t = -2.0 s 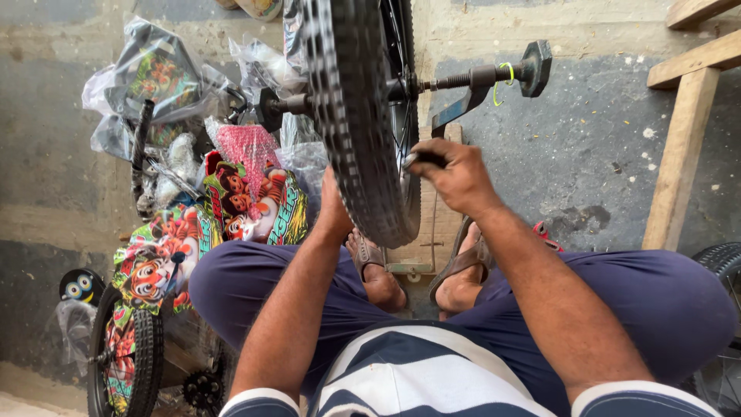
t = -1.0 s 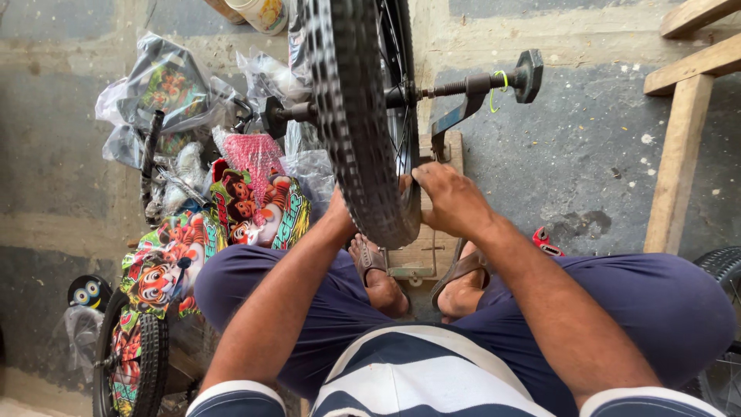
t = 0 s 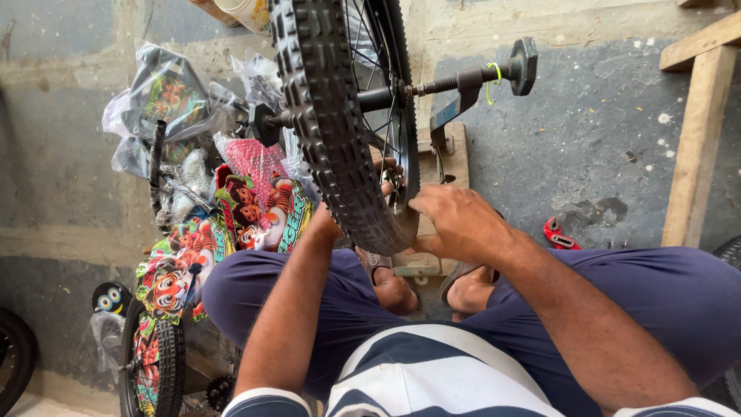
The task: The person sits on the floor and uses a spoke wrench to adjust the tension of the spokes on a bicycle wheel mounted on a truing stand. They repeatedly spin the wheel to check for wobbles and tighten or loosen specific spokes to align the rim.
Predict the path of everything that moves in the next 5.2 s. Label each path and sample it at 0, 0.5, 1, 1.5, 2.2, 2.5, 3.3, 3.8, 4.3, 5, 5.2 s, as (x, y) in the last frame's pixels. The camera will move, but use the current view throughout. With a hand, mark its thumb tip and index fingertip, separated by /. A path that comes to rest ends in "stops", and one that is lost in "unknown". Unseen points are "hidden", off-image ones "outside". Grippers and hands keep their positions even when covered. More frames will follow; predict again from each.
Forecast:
bicycle wheel with knobby black tire: (347, 118) (351, 119) (348, 119) (362, 114) (367, 112) (378, 112) (375, 114) (376, 114) (376, 115) (389, 111) (389, 111)
small metal spoke wrench: (390, 177) (393, 187) (391, 187) (405, 190) (467, 142) hidden hidden hidden hidden hidden hidden
left hand: (390, 187)/(395, 166) (386, 199)/(401, 178) (388, 206)/(401, 175) (394, 187)/(389, 186) (288, 194)/(328, 119) (346, 233)/(375, 185) (247, 7)/outside (308, 199)/(337, 175) (287, 27)/(316, 17) (346, 237)/(360, 229) (352, 244)/(366, 234)
right hand: (407, 251)/(411, 213) (407, 257)/(410, 217) (404, 258)/(409, 217) (411, 199)/(415, 181) (444, 157)/(459, 137) (425, 133)/(439, 110) (422, 129)/(434, 113) stops

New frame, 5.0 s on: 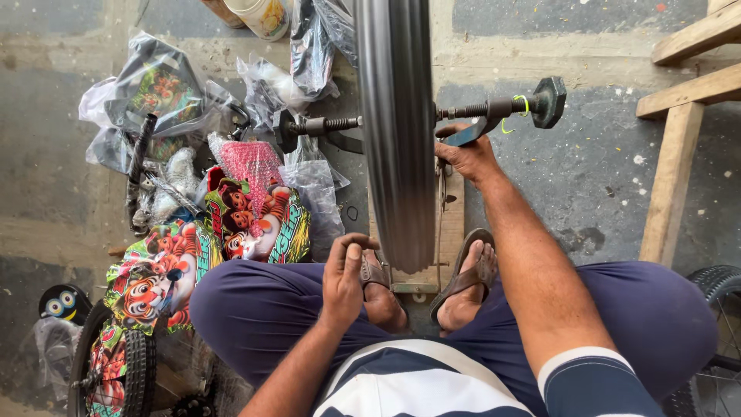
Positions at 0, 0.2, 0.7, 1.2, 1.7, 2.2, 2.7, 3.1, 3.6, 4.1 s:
bicycle wheel with knobby black tire: (396, 130) (396, 130) (394, 128) (390, 129) (390, 129) (388, 130) (387, 129) (389, 129) (374, 128) (358, 137)
small metal spoke wrench: hidden hidden hidden hidden hidden hidden hidden hidden (473, 158) (414, 187)
left hand: (354, 246)/(366, 240) (360, 254)/(372, 245) (431, 304)/(381, 229) (437, 294)/(392, 224) (440, 289)/(399, 228) (436, 289)/(396, 228) (437, 288)/(398, 230) (438, 286)/(404, 238) (370, 213)/(370, 193) (385, 172)/(391, 162)
right hand: (428, 144)/(436, 134) (428, 144)/(435, 135) (426, 146)/(436, 135) (427, 146)/(436, 136) (426, 147)/(435, 136) (425, 148)/(435, 137) (425, 147)/(434, 137) (424, 147)/(433, 137) (461, 164)/(463, 152) (420, 190)/(414, 174)

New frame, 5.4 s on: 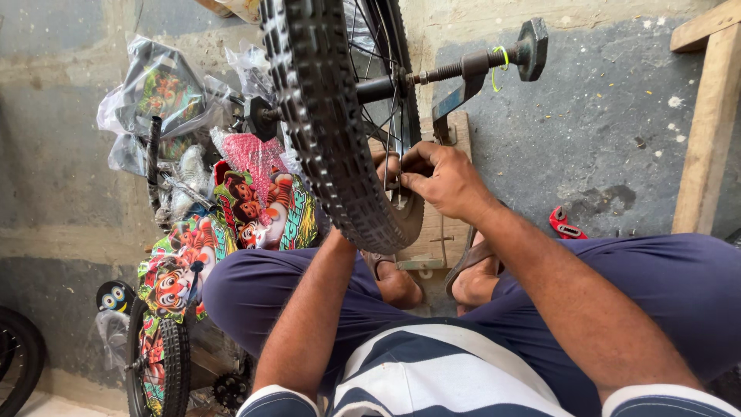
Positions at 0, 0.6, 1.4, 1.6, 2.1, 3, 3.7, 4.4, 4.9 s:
bicycle wheel with knobby black tire: (343, 118) (342, 114) (348, 116) (349, 117) (350, 119) (351, 114) (359, 126) (363, 128) (353, 121)
small metal spoke wrench: (395, 183) (402, 177) (398, 164) (399, 167) (413, 174) (403, 164) (412, 164) (413, 163) (415, 170)
left hand: (393, 165)/(390, 155) (393, 166)/(390, 155) (397, 163)/(391, 150) (398, 163)/(392, 149) (409, 173)/(401, 152) (354, 166)/(367, 158) (357, 171)/(369, 169) (372, 174)/(377, 171) (361, 166)/(371, 159)
right hand: (402, 175)/(402, 166) (408, 176)/(404, 163) (401, 173)/(400, 155) (403, 179)/(405, 168) (422, 185)/(415, 168) (401, 165)/(404, 155) (415, 163)/(405, 150) (405, 172)/(412, 158) (422, 171)/(406, 156)

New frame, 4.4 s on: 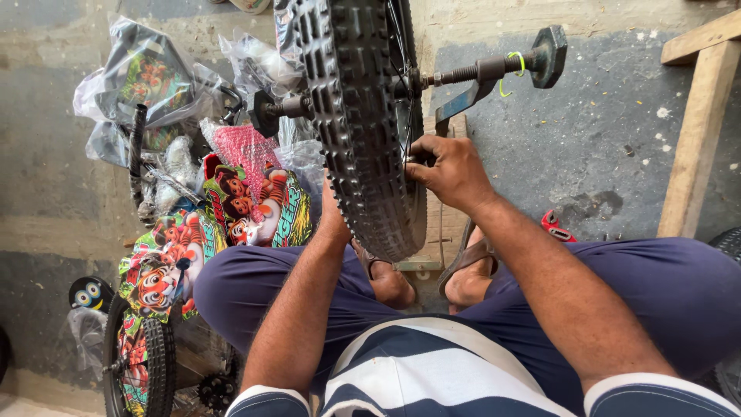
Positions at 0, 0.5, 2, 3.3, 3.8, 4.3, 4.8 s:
bicycle wheel with knobby black tire: (359, 122) (356, 113) (250, 128) (344, 103) (319, 120) (365, 84) (336, 113)
small metal spoke wrench: (411, 160) (414, 167) (463, 109) hidden hidden hidden hidden
left hand: (367, 170)/(372, 166) (356, 161)/(366, 154) (313, 224)/(367, 153) (341, 200)/(364, 185) (276, 20)/outside (360, 222)/(356, 199) (401, 216)/(382, 172)
right hand: (402, 169)/(409, 154) (421, 168)/(404, 152) (435, 122)/(452, 117) (424, 108)/(434, 96) (428, 106)/(437, 98) (459, 135)/(458, 124) (446, 168)/(447, 156)

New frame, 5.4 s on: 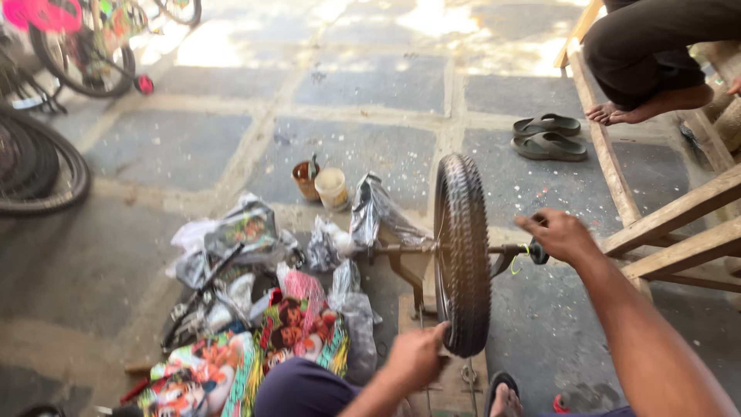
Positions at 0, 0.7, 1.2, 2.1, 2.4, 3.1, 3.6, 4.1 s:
bicycle wheel with knobby black tire: (462, 255) (456, 273) stops
black truing stand screw knob with yellow-green tie: (538, 250) (521, 265) (530, 278) (541, 266) (539, 273) stops
left hand: (444, 347)/(441, 319) (400, 265)/(382, 262) (401, 262)/(382, 256) (405, 255)/(387, 250) (407, 256)/(387, 250) (443, 241)/(444, 246) (440, 241)/(440, 241) (442, 239)/(444, 237)
right hand: (520, 222)/(537, 231) (499, 261)/(517, 258) (502, 264)/(526, 252) (511, 259)/(532, 241) (509, 276)/(527, 254) (550, 268)/(538, 266) (554, 262)/(537, 260) (552, 271)/(544, 260)

